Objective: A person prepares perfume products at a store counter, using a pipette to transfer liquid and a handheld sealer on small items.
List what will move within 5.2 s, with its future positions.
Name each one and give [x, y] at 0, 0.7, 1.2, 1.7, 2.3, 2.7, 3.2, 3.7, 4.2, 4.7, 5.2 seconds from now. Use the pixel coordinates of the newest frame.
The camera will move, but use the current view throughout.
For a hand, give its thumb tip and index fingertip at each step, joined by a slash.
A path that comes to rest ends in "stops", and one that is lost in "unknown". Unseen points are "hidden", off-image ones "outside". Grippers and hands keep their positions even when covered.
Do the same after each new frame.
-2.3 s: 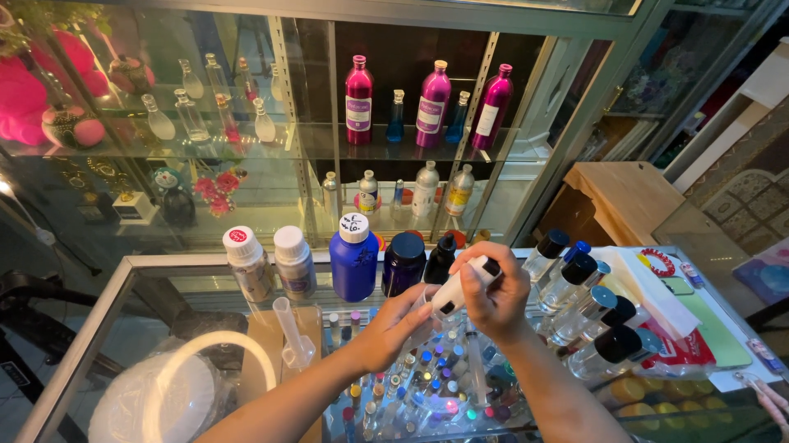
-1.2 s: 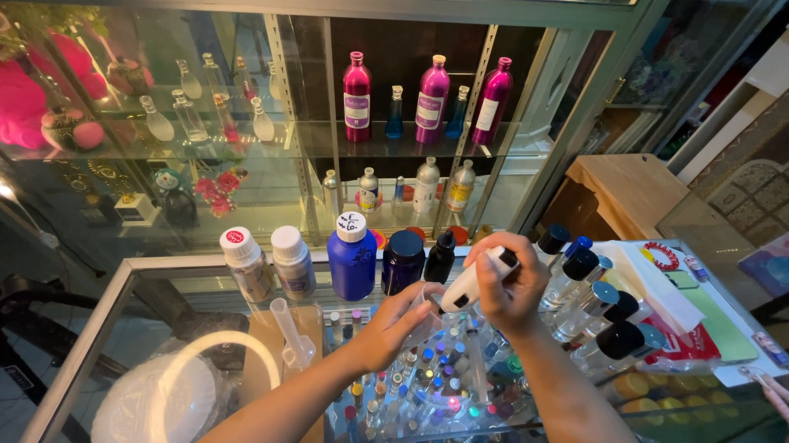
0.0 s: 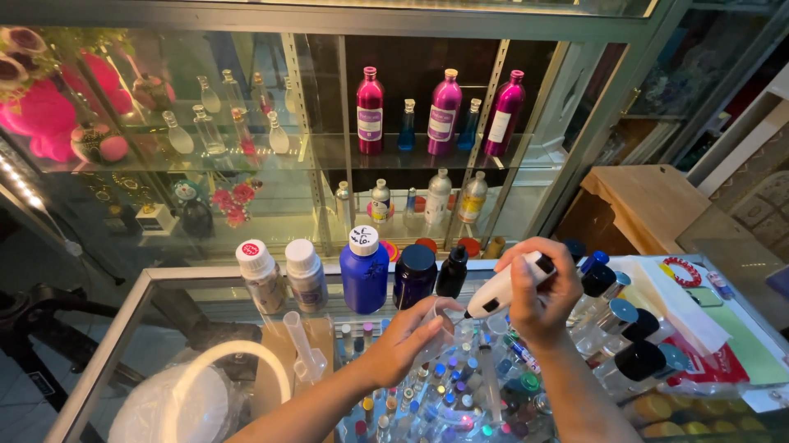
white handheld electric mixer: [508, 285] [478, 300] [474, 286] [482, 276] [489, 268] [514, 259] [545, 248] [550, 247] [544, 249] stops
clear plastic measuring cup: [439, 325] [436, 324] [436, 324] [433, 322] [432, 319] [427, 311] stops
left hand: [440, 320]/[463, 312] [441, 320]/[464, 317] [440, 320]/[458, 322] [437, 311]/[458, 311] [434, 311]/[458, 302] [452, 338]/[442, 312] [453, 334]/[442, 311] [452, 334]/[442, 310] [448, 334]/[442, 308] stops
right hand: [517, 262]/[515, 257] [481, 280]/[479, 275] [448, 295]/[470, 265] [447, 313]/[481, 250] [459, 299]/[493, 239] [492, 262]/[531, 226] [546, 228]/[574, 217] [552, 230]/[580, 220] [543, 229]/[571, 218] [536, 233]/[565, 218] [542, 237]/[568, 222]

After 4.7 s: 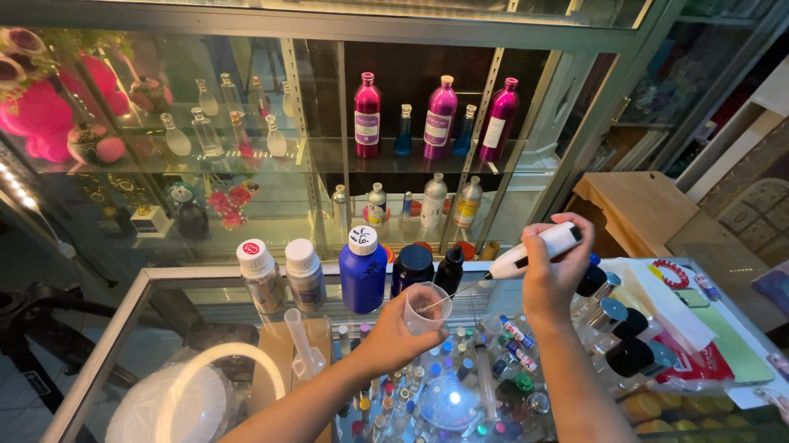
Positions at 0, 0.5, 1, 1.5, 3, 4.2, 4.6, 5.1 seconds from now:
white handheld electric mixer: [534, 251] [538, 252] [679, 350] [568, 364] [536, 338] [547, 348] stops
clear plastic measuring cup: [424, 309] [423, 309] [424, 311] [432, 317] [412, 316] stops
pair of small blue-labelled tubes: [517, 342] [517, 342] [517, 342] [517, 342] [508, 343] outside [738, 330] hidden
left hand: [445, 334]/[440, 310] [440, 334]/[438, 310] [437, 338]/[436, 315] [451, 343]/[440, 321] [429, 338]/[424, 319] stops
right hand: [529, 234]/[557, 219] [535, 237]/[561, 223] [710, 376]/[761, 357] [540, 368]/[582, 382] [501, 365]/[510, 340] [753, 366]/[787, 320] [721, 330]/[717, 331] [704, 339]/[704, 336]

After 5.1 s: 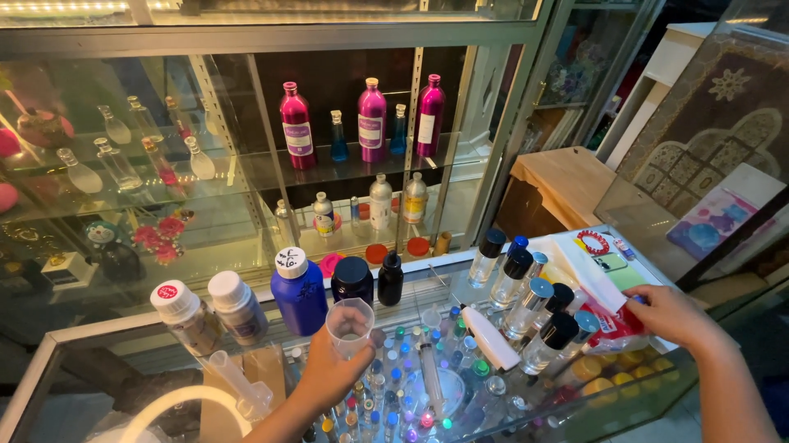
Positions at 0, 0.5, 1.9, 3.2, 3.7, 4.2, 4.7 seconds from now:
clear plastic measuring cup: [350, 326] [351, 326] [350, 327] [365, 330] [368, 328] stops
small dark glass dropper bottle: [390, 284] [390, 284] [390, 284] [395, 337] stops
glass pipette with black cap: [392, 261] [392, 261] [392, 261] [398, 312] [397, 314] [398, 315] [395, 309]
left hand: [374, 343]/[367, 328] [374, 344]/[367, 328] [376, 345]/[363, 339] [403, 358]/[386, 329] stops
right hand: [625, 300]/[625, 296] [633, 301]/[628, 297] [424, 302]/[422, 275] [388, 342]/[388, 304] [391, 320]/[397, 313] [393, 324]/[403, 312] [394, 315]/[388, 312]

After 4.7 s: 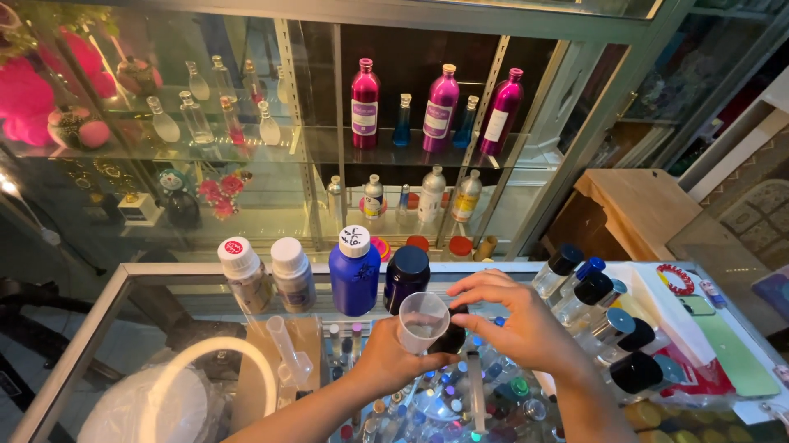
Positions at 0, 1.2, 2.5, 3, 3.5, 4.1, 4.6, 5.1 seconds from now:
glass pipette with black cap: [457, 310] [459, 309] [489, 275] stops
right hand: [455, 317]/[448, 312] [462, 308]/[451, 297] [519, 263]/[510, 256] [516, 266]/[506, 257] [516, 265]/[507, 256] [516, 266]/[508, 257] [517, 266]/[510, 258] [521, 265]/[515, 258]

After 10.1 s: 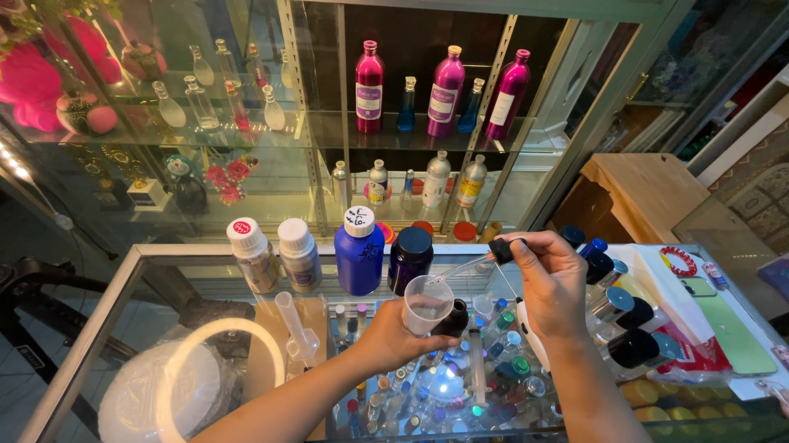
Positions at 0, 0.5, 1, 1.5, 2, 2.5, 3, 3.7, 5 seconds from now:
glass pipette with black cap: [488, 256] [488, 256] [488, 256] [488, 257] [509, 258] [502, 264] [462, 294] [462, 302] [461, 303]
right hand: [516, 245]/[511, 243] [517, 245]/[512, 241] [517, 246]/[512, 241] [516, 247]/[513, 244] [537, 239]/[529, 234] [522, 247]/[515, 243] [462, 298]/[451, 288] [462, 310]/[449, 294] [445, 330]/[454, 300]

